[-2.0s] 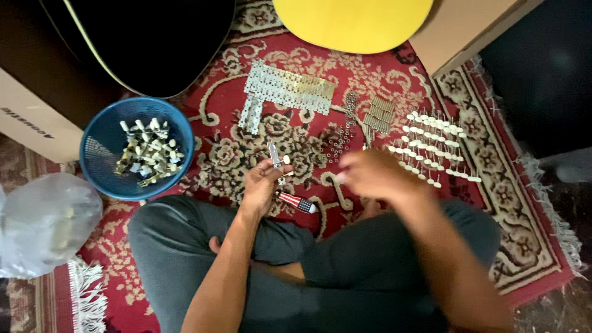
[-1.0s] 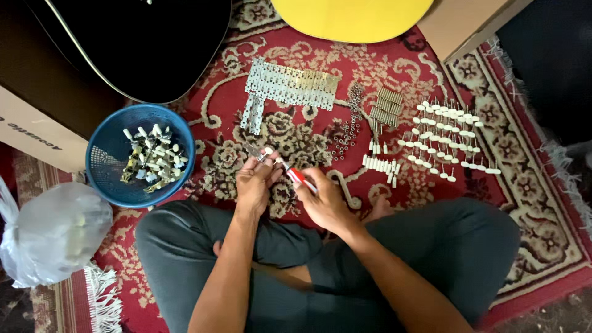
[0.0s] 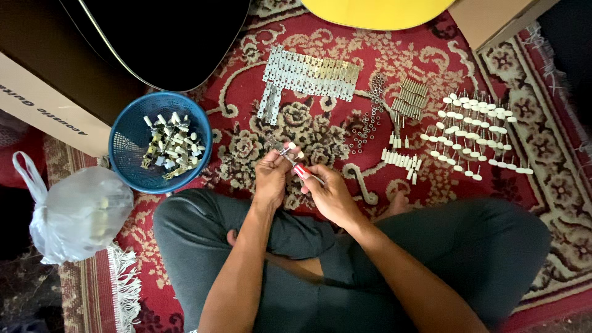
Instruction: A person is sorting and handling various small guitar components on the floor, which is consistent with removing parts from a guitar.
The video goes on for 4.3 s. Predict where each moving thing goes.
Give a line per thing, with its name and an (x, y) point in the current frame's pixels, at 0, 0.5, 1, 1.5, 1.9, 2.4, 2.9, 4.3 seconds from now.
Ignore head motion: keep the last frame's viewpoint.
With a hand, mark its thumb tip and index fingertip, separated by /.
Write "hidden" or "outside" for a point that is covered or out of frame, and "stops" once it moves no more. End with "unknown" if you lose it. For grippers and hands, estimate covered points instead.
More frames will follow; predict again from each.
left hand: (297, 158)/(292, 144) (294, 162)/(292, 145) (295, 159)/(292, 147) (293, 155)/(294, 146) (291, 156)/(293, 148) (288, 155)/(287, 146) (285, 160)/(288, 149) (287, 163)/(290, 154)
right hand: (305, 176)/(300, 175) (305, 178)/(300, 177) (307, 174)/(300, 176) (308, 174)/(305, 177) (306, 174)/(303, 174) (304, 173)/(300, 174) (303, 174)/(299, 174) (301, 171)/(299, 157)

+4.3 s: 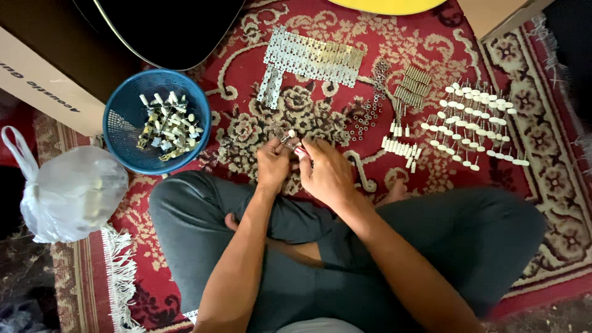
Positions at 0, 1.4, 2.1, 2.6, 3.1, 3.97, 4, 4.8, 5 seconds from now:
screwdriver with stars-and-stripes handle: (302, 153) (309, 148) (309, 147) (308, 144) (309, 146) (311, 144) (312, 144) (306, 148) (312, 148)
left hand: (288, 149)/(290, 140) (290, 153)/(294, 147) (293, 151)/(296, 143) (293, 155)/(296, 153) stops
right hand: (304, 156)/(301, 142) (311, 155)/(310, 136) (310, 151)/(310, 137) (313, 142)/(320, 134) (316, 143)/(316, 140) (307, 144)/(312, 135) (305, 143)/(314, 136) (315, 142)/(313, 135) (308, 147)/(315, 131)

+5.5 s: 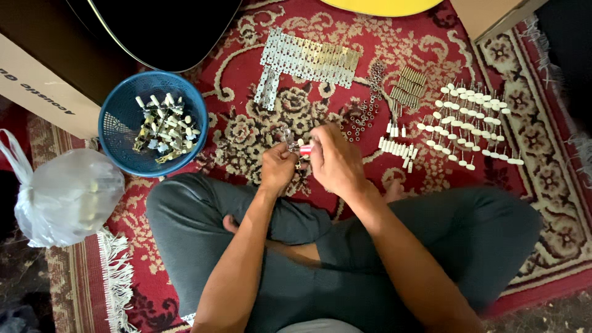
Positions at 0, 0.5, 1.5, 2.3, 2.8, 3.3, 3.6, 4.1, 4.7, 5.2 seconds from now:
right hand: (317, 146)/(312, 138) (302, 152)/(304, 141) (310, 143)/(305, 141) (310, 151)/(306, 148) (312, 150)/(307, 143) (316, 157)/(308, 144) (317, 155)/(309, 145) (317, 154)/(308, 145) (311, 151)/(305, 149) (311, 162)/(306, 154)

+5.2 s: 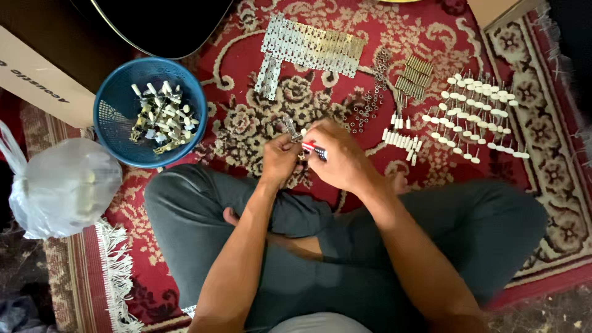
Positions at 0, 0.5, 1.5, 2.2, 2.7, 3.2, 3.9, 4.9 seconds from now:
screwdriver with stars-and-stripes handle: (312, 148) (317, 146) (325, 171) hidden hidden hidden (334, 183) (334, 183)
left hand: (297, 147)/(299, 149) (299, 147)/(302, 144) (302, 144)/(303, 143) (301, 147)/(304, 144) (303, 151)/(307, 151) (309, 150)/(315, 147) (304, 149)/(305, 147) (297, 146)/(303, 135)
right hand: (313, 153)/(308, 144) (319, 146)/(315, 143) (330, 186)/(325, 169) (306, 142)/(308, 142) (310, 151)/(313, 151) (310, 147)/(312, 147) (339, 129)/(343, 130) (324, 127)/(321, 127)

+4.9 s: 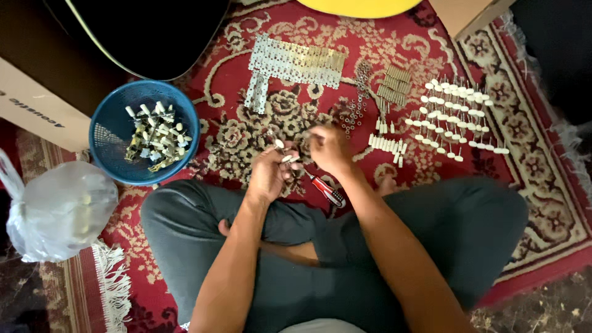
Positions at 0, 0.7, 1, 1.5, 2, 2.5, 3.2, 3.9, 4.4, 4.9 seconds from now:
metal tuner mounting plate: (278, 146) (265, 147) (259, 146) (270, 145) (270, 146) (274, 146) (286, 147) (294, 151) (291, 149) (291, 146)
tuning key with cream knob: (279, 144) (262, 144) (260, 141) (275, 138) (276, 138) (281, 139) (294, 140) (303, 148) (305, 152) (556, 73)
small white-sleeved string post: hidden (298, 141) (302, 139) (407, 89) (391, 127) hidden hidden (391, 129) stops
left hand: (286, 156)/(290, 145) (270, 157)/(276, 143) (266, 155)/(268, 146) (280, 148)/(280, 145) (281, 148)/(280, 143) (286, 152)/(286, 145) (288, 149)/(295, 143) (298, 159)/(302, 155) (295, 158)/(297, 153) (300, 154)/(300, 148)
right hand: (310, 137)/(307, 137) (303, 145)/(303, 140) (309, 144)/(308, 137) (415, 94)/(414, 95) (399, 133)/(399, 133) (398, 130)/(391, 130) (356, 120)/(348, 118) (308, 154)/(302, 145) (307, 148)/(309, 154) (557, 77)/(553, 73)

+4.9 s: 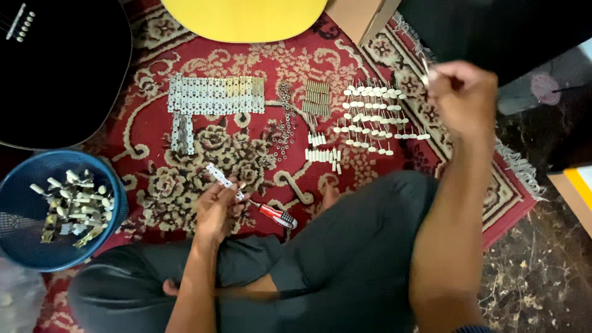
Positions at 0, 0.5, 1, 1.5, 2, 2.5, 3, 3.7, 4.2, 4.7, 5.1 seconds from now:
screwdriver with stars-and-stripes handle: (275, 215) (275, 215) (275, 215) (275, 215) (275, 215) (275, 215) (260, 204) (237, 191) (239, 193) (244, 196) (237, 199)
metal tuner mounting plate: (225, 181) (224, 181) (225, 181) (223, 184) (224, 184) (215, 182) (203, 183) (197, 185) (195, 186) (207, 185) (211, 187)
tuning key with cream knob: (426, 73) (423, 92) (421, 121) (419, 128) (417, 134) (416, 140) stops
left hand: (235, 188)/(236, 180) (234, 187)/(235, 181) (238, 189)/(237, 180) (235, 189)/(235, 185) (233, 187)/(229, 198) (218, 186)/(223, 180) (209, 181)/(212, 178) (204, 183)/(204, 181) (204, 182)/(204, 181) (210, 180)/(217, 179) (213, 186)/(221, 195)
right hand: (431, 75)/(427, 72) (425, 94)/(422, 94) (430, 130)/(419, 125) (411, 156)/(422, 142) (409, 150)/(414, 139) (285, 181)/(280, 178) (260, 217)/(264, 204) (235, 201)/(232, 190) (236, 202)/(234, 193) (239, 196)/(240, 194) (242, 210)/(238, 202)

